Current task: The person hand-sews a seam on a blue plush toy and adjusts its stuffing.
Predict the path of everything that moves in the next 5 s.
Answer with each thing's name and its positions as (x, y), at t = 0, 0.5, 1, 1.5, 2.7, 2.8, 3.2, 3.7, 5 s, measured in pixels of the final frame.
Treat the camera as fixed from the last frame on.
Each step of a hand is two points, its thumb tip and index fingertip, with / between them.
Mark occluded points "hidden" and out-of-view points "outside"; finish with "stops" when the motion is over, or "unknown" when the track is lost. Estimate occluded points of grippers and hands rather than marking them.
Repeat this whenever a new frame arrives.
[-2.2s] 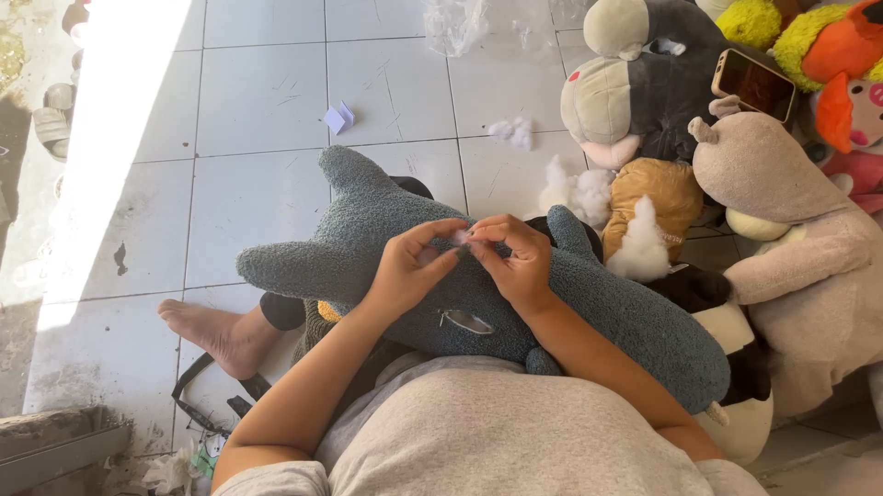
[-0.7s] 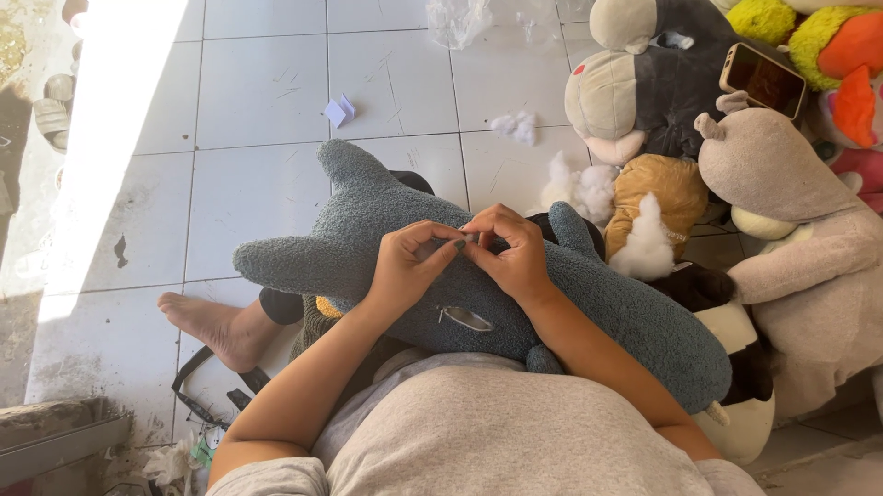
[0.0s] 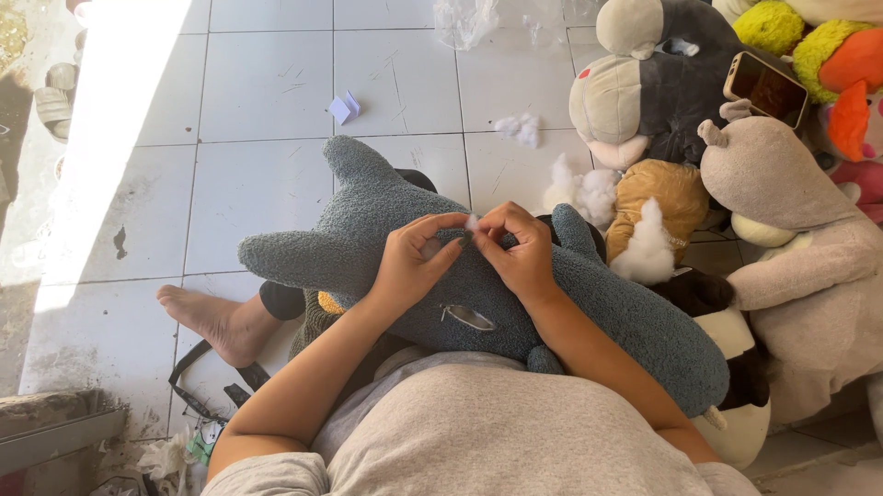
small tuft of white stuffing: (470, 223) (467, 235) (464, 231) (464, 232) (461, 232) (463, 235) (472, 227) (471, 237) (465, 244)
left hand: (460, 239)/(464, 221) (461, 240)/(466, 234) (453, 241)/(458, 234) (456, 241)/(457, 234) (462, 240)/(465, 246) (462, 239)/(466, 245) (457, 236)/(467, 225) (462, 247)/(474, 238) (459, 242)/(469, 245)
right hand: (469, 228)/(474, 230) (462, 239)/(468, 237) (462, 238)/(468, 238) (464, 239)/(468, 236) (463, 238)/(459, 233) (463, 240)/(465, 235) (468, 230)/(475, 229) (464, 239)/(472, 238) (461, 247)/(471, 244)

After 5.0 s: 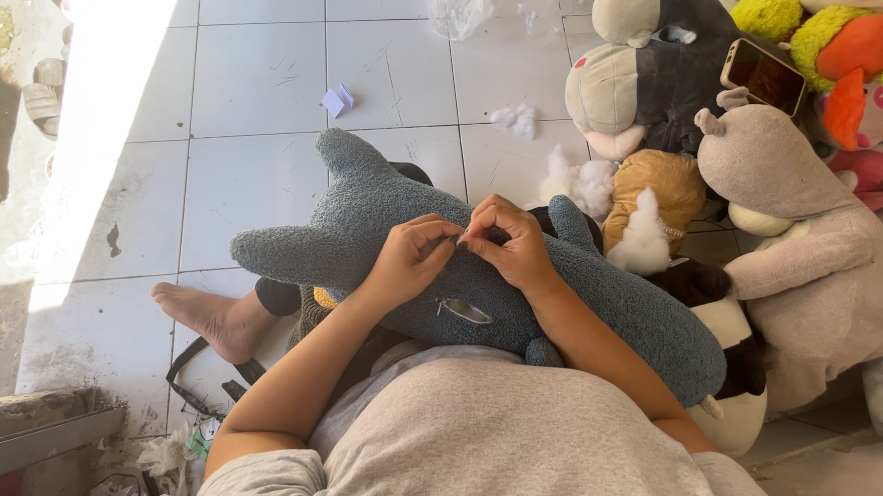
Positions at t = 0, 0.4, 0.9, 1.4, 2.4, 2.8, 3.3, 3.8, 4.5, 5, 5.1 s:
left hand: (454, 235)/(465, 238) (456, 237)/(464, 238) (455, 232)/(461, 237) (451, 230)/(458, 233) (457, 235)/(461, 230) (450, 235)/(456, 227) (448, 233)/(446, 217) (454, 236)/(455, 232) (458, 239)/(451, 232) (450, 245)/(446, 218) (454, 244)/(447, 222)
right hand: (456, 240)/(467, 237) (451, 249)/(467, 245) (458, 236)/(461, 230) (455, 238)/(460, 230) (466, 224)/(468, 225) (455, 237)/(462, 236) (454, 234)/(459, 232) (460, 229)/(469, 233) (454, 231)/(466, 239) (452, 239)/(453, 232) (453, 239)/(455, 233)

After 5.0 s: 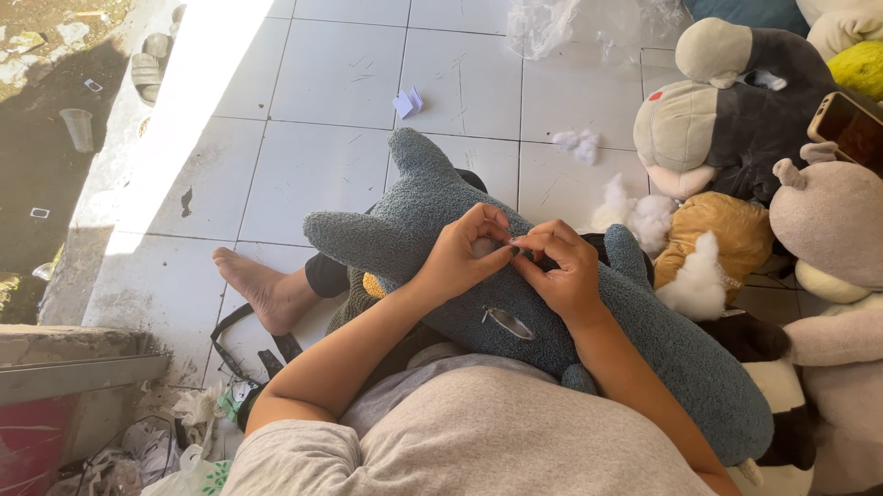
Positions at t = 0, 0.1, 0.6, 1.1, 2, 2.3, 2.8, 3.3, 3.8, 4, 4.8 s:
small tuft of white stuffing: (515, 242) (515, 244) (524, 253) (523, 251) (523, 247) (523, 247) (522, 246) (525, 248) (527, 272) (525, 266) (537, 258)
left hand: (509, 256)/(509, 229) (513, 256)/(510, 233) (518, 258)/(517, 251) (517, 257)/(519, 246) (518, 251)/(520, 243) (517, 249)/(518, 243) (517, 248)/(519, 242) (515, 255)/(520, 248) (518, 272)/(526, 267) (516, 269)/(521, 255) (522, 262)/(534, 255)
right hand: (511, 251)/(514, 244) (512, 250)/(516, 245) (513, 248)/(529, 258) (510, 246)/(525, 254) (509, 245)/(528, 253) (510, 245)/(528, 252) (507, 248)/(528, 252) (516, 243)/(530, 252) (527, 272)/(534, 263) (526, 267)/(528, 261) (530, 260)/(538, 262)

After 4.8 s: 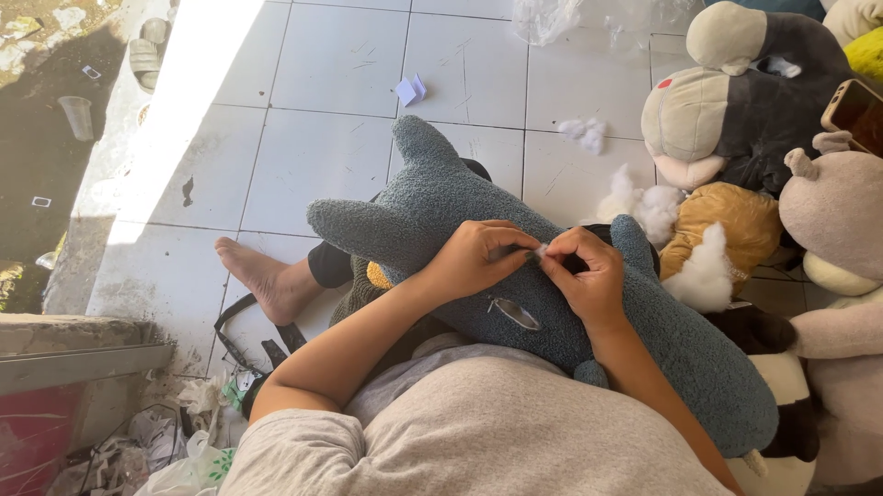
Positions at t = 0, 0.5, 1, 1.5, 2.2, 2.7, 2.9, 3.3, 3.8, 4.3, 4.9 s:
small tuft of white stuffing: (542, 249) (549, 243) (535, 253) (534, 256) (538, 260) (537, 257) (543, 252) (533, 267) (519, 310) (493, 236) (507, 255)
left hand: (527, 253)/(540, 246) (528, 250)/(538, 244) (526, 251)/(539, 244) (527, 260)/(538, 221) (529, 259)/(543, 252) (526, 262)/(543, 215) (525, 247)/(540, 241) (528, 271)/(539, 259) (519, 246)/(522, 226) (517, 234)/(522, 217) (508, 270)/(530, 235)
right hand: (535, 252)/(544, 254) (550, 243)/(555, 246) (527, 255)/(533, 256) (530, 259)/(538, 257) (529, 256)/(543, 260) (532, 255)/(544, 259) (538, 249)/(549, 259) (522, 267)/(537, 269) (517, 311)/(527, 312) (508, 282)/(516, 283) (506, 278)/(509, 258)

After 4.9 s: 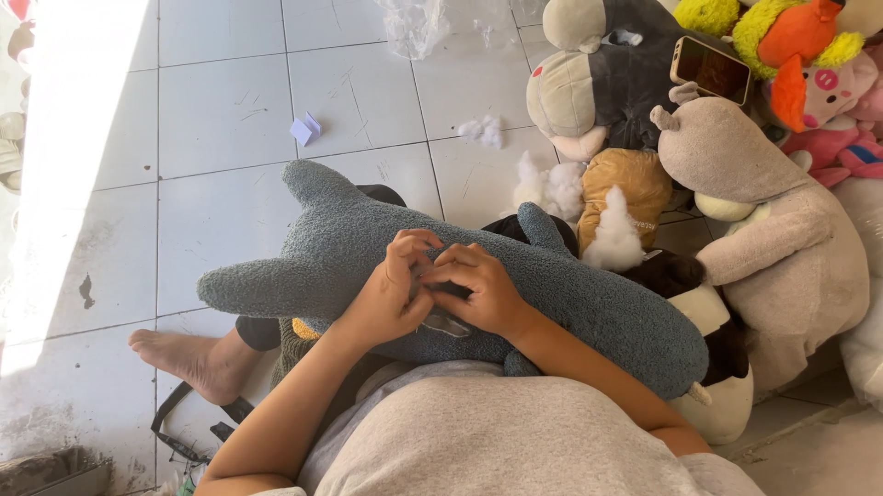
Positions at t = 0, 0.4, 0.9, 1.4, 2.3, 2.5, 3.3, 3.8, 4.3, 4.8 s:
small tuft of white stuffing: (415, 274) (417, 274) (434, 267) (418, 272) (415, 271) (418, 263) (442, 270) (458, 255) (451, 263) (446, 266)
left hand: (421, 289)/(429, 251) (421, 280)/(425, 239) (412, 271)/(424, 273) (421, 276)/(434, 270) (426, 273)/(431, 255) (421, 268)/(426, 255) (448, 285)/(450, 260) (425, 261)/(430, 237) (441, 271)/(445, 260) (433, 271)/(436, 247)
right hand: (421, 296)/(418, 277) (437, 274)/(432, 267) (449, 265)/(450, 263) (442, 272)/(442, 269) (440, 272)/(442, 272) (445, 264)/(447, 267) (448, 269)/(448, 267) (470, 252)/(473, 237) (457, 257)/(454, 252) (447, 267)/(449, 264)

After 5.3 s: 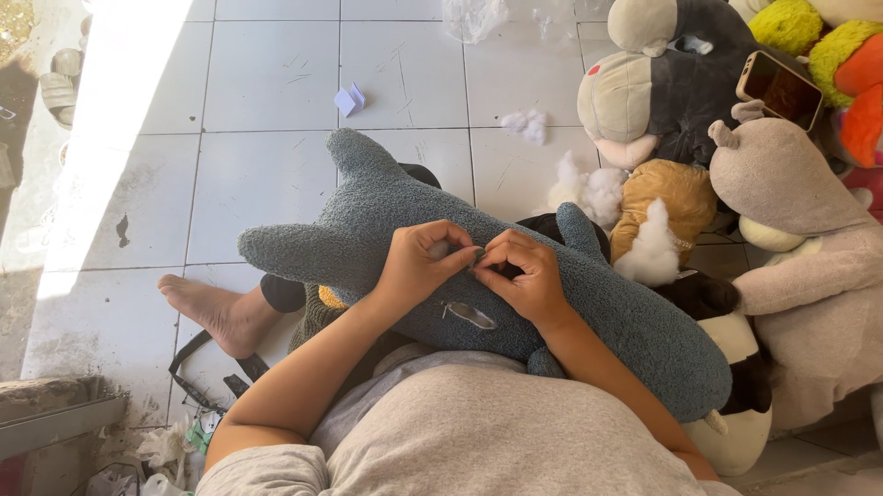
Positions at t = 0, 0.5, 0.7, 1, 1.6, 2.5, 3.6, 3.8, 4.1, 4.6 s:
left hand: (475, 253)/(470, 249) (475, 268)/(480, 232) (475, 262)/(475, 223) (478, 257)/(488, 249) (474, 262)/(479, 230) (470, 254)/(475, 250) (475, 256)/(487, 246) (478, 263)/(485, 252) (477, 265)/(482, 243) (470, 260)/(476, 230)
right hand: (469, 267)/(479, 267) (478, 254)/(483, 248) (486, 249)/(489, 252) (477, 258)/(485, 260) (481, 253)/(493, 258) (475, 259)/(481, 258) (479, 253)/(487, 252) (478, 253)/(493, 248) (481, 253)/(484, 254) (479, 255)/(485, 256)

